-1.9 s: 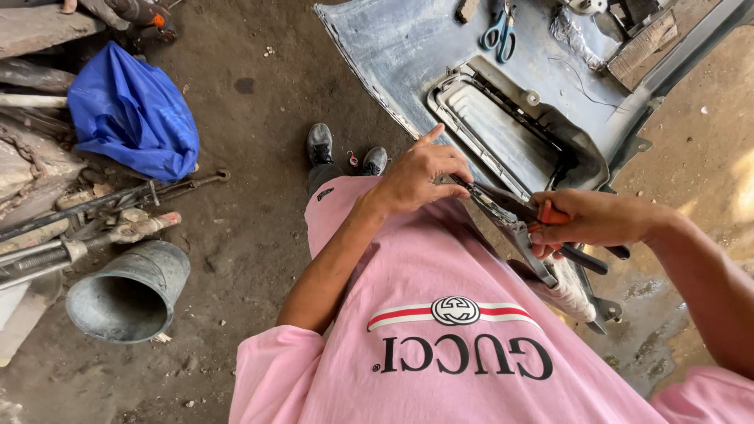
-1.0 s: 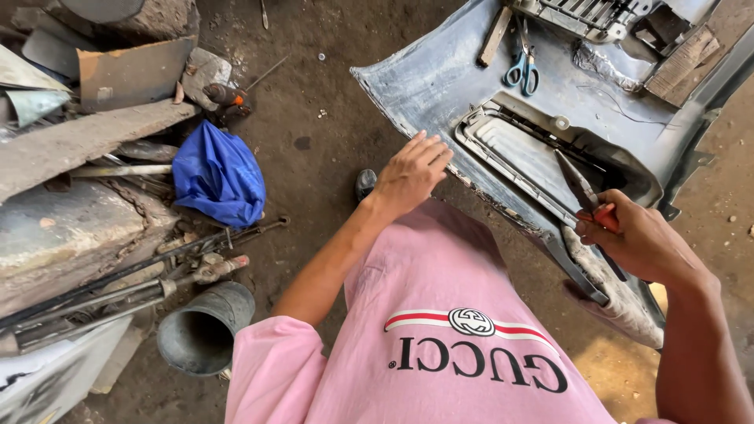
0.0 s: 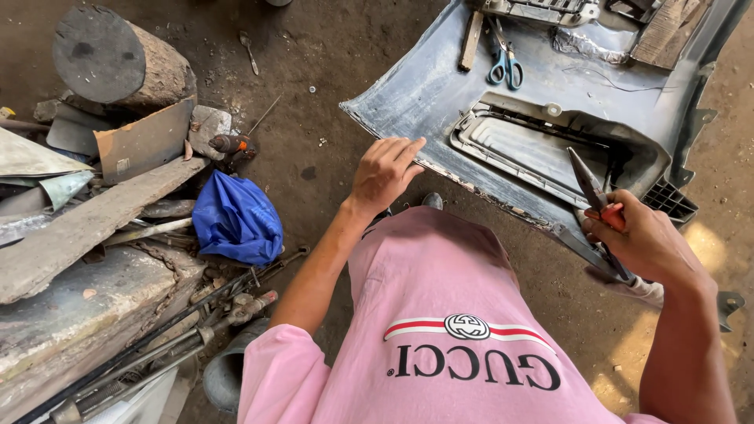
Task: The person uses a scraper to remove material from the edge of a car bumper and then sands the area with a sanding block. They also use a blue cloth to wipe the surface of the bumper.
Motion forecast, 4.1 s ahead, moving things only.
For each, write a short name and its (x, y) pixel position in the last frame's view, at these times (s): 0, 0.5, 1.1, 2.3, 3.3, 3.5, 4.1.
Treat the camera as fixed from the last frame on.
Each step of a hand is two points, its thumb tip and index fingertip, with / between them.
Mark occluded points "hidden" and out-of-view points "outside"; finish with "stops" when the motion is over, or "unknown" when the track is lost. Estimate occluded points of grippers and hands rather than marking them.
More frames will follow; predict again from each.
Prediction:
long-nose pliers with red and black handles: (606, 212) (610, 216) (615, 216) (559, 155) (421, 80) (457, 77) (457, 77)
left hand: (421, 169)/(423, 138) (427, 170)/(421, 155) (430, 162)/(425, 156) (435, 170)/(431, 159) (406, 86)/(407, 79) (400, 95)/(403, 88) (386, 116)/(390, 108)
right hand: (585, 223)/(604, 214) (592, 227)/(610, 215) (594, 226)/(610, 217) (537, 175)/(547, 176) (406, 98)/(426, 109) (419, 74)/(432, 85) (458, 71)/(465, 67)

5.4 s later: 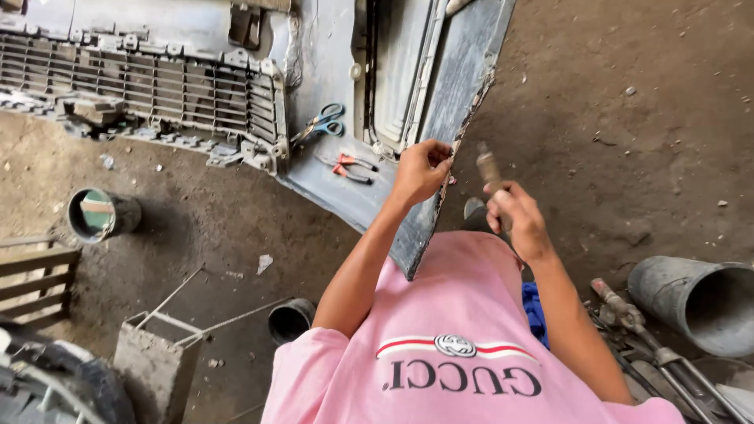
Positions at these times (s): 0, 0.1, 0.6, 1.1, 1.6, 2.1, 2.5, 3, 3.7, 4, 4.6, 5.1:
wooden-handled scraper with a thin metal tip: (492, 179) (505, 171) (535, 122) (536, 124) (498, 165) (502, 132) (516, 116) (514, 141) (509, 153) (505, 158) (504, 201) (510, 204)
left hand: (449, 160)/(447, 151) (446, 168)/(446, 159) (450, 176)/(449, 168) (455, 176)/(454, 166) (454, 179)/(452, 172) (454, 176)/(449, 170) (451, 178)/(451, 172) (478, 127)/(476, 120) (495, 110)/(498, 99) (490, 107)/(492, 99) (463, 176)/(465, 171) (470, 179)/(472, 172)
right hand: (493, 198)/(487, 195) (484, 190)/(486, 186) (478, 128)/(510, 118) (489, 142)/(511, 134) (470, 184)/(479, 173) (465, 150)/(483, 140) (469, 131)/(498, 119) (469, 161)/(491, 140) (469, 172)/(491, 152) (467, 176)/(489, 158) (492, 209)/(498, 195) (503, 210)/(509, 191)

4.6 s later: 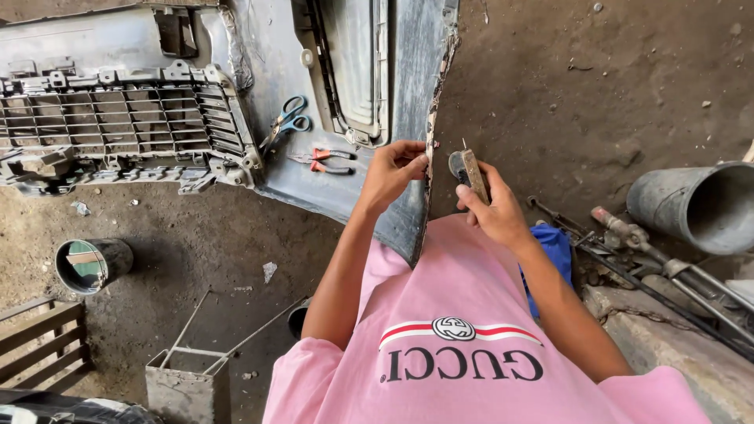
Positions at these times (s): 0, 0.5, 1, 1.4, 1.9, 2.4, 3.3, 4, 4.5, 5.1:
wooden-handled scraper with a thin metal tip: (474, 175) (478, 182) (477, 179) (477, 176) (475, 174) (470, 174) (462, 174) (449, 179) (442, 170) (435, 162)
left hand: (424, 157)/(427, 148) (432, 159)/(433, 149) (439, 163)/(435, 152) (438, 168)/(436, 150) (438, 163)/(435, 149) (438, 161)/(435, 147) (436, 160)/(434, 146) (422, 171)/(421, 155) (426, 170)/(424, 158) (420, 165)/(421, 154)
right hand: (462, 189)/(468, 167) (471, 192)/(476, 164) (473, 187)/(473, 155) (474, 185)/(471, 155) (471, 182)/(468, 151) (467, 184)/(466, 153) (465, 186)/(458, 151) (457, 194)/(439, 162) (453, 189)/(434, 159) (442, 180)/(425, 155)

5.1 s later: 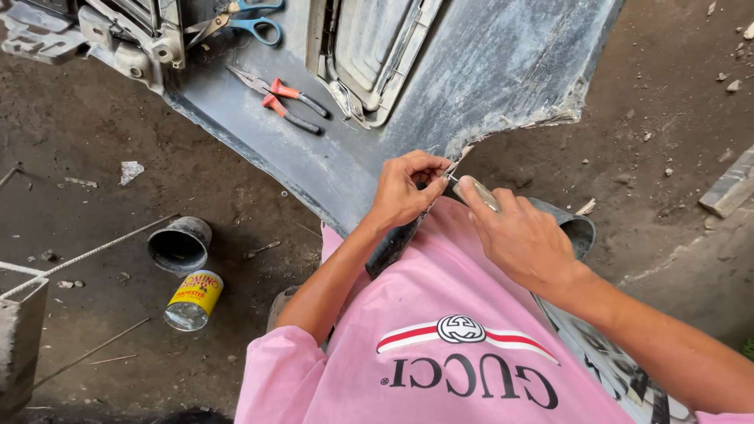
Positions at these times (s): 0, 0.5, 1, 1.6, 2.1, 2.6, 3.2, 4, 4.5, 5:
wooden-handled scraper with a thin metal tip: (477, 197) (469, 199) (465, 196) (461, 185) (519, 204) (523, 218) (503, 215) (502, 200) (494, 196) (487, 196)
left hand: (443, 179)/(448, 166) (445, 181)/(447, 164) (443, 181)/(448, 163) (447, 185)/(456, 161) (452, 183)/(458, 163) (457, 179)/(460, 172) (464, 181)/(464, 172) (466, 181)/(467, 167) (462, 185)/(471, 164) (464, 187)/(473, 165)
right hand: (478, 221)/(467, 180) (465, 210)/(464, 174) (466, 210)/(464, 173) (468, 206)/(463, 166) (521, 231)/(524, 185) (518, 233)/(526, 189) (501, 230)/(504, 188) (503, 222)/(494, 185) (499, 216)/(491, 177) (490, 217)/(494, 177)

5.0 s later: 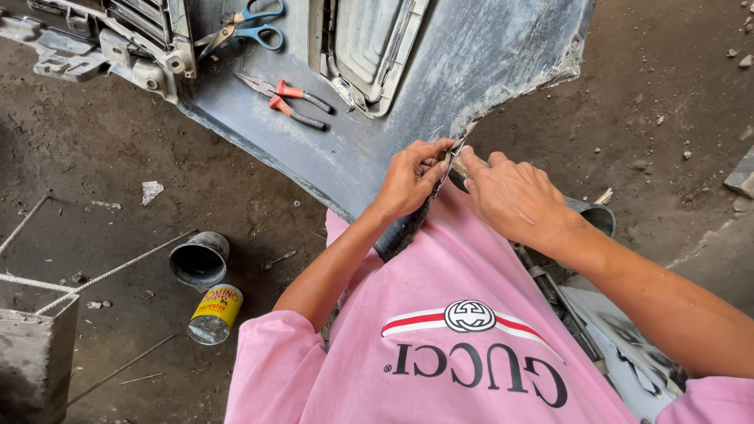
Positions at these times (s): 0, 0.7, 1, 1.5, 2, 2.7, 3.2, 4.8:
wooden-handled scraper with a thin metal tip: (464, 168) (464, 167) (461, 164) (469, 168) (477, 176) (511, 186) (529, 197) (517, 195)
right hand: (469, 188)/(470, 149) (476, 181)/(469, 147) (474, 177)/(471, 148) (482, 194)/(472, 155) (479, 186)/(479, 163) (520, 207)/(516, 172) (526, 216)/(534, 178) (501, 204)/(503, 196)

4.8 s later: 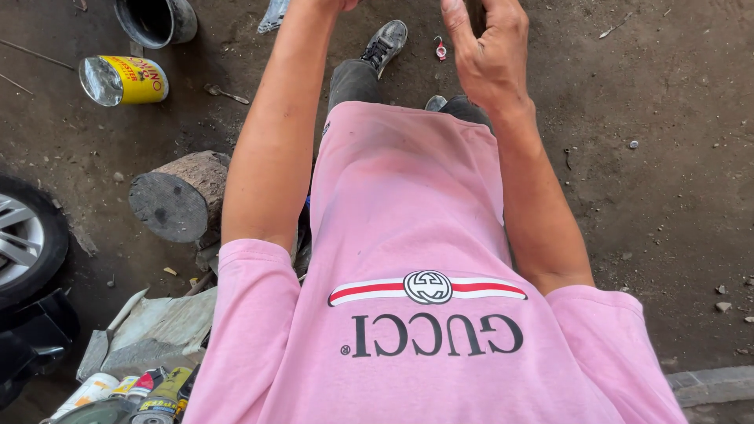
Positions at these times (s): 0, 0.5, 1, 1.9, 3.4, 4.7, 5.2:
wooden-handled scraper with a thin metal tip: (476, 14) (480, 10) (477, 1) (484, 38) (514, 81) (506, 69) (509, 62)
right hand: outside/(463, 5) outside outside (464, 39)/(487, 3) (490, 51)/(469, 61) (487, 65)/(479, 59) (482, 65)/(493, 38)

